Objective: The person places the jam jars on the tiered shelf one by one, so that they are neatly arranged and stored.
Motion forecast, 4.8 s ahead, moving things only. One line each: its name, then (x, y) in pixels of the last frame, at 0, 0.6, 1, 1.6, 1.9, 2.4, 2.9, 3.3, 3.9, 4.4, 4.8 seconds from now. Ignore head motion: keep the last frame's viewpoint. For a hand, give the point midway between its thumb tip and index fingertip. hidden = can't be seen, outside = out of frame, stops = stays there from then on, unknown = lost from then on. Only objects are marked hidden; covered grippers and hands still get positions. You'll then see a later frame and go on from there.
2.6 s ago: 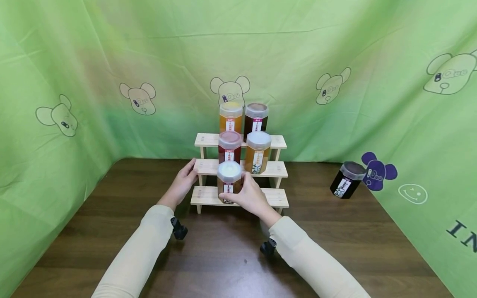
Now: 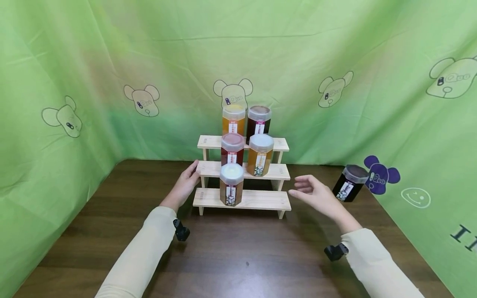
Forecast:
right hand: (306, 184) (358, 174) (370, 177) (368, 183) (359, 183) (356, 182) (357, 184) (357, 185) (357, 186) (357, 182) (357, 179)

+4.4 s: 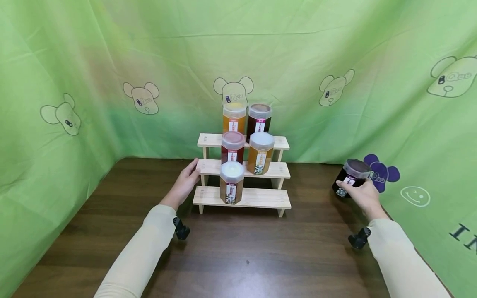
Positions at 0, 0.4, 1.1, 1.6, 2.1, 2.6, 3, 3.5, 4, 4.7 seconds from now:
dark jam jar with grey lid: (351, 179) (350, 177) (338, 176) (325, 179) (309, 182) (288, 185) (274, 188) (266, 187) (263, 187) (263, 186)
right hand: (357, 181) (357, 178) (347, 174) (334, 176) (317, 179) (296, 184) (284, 186) (275, 187) stops

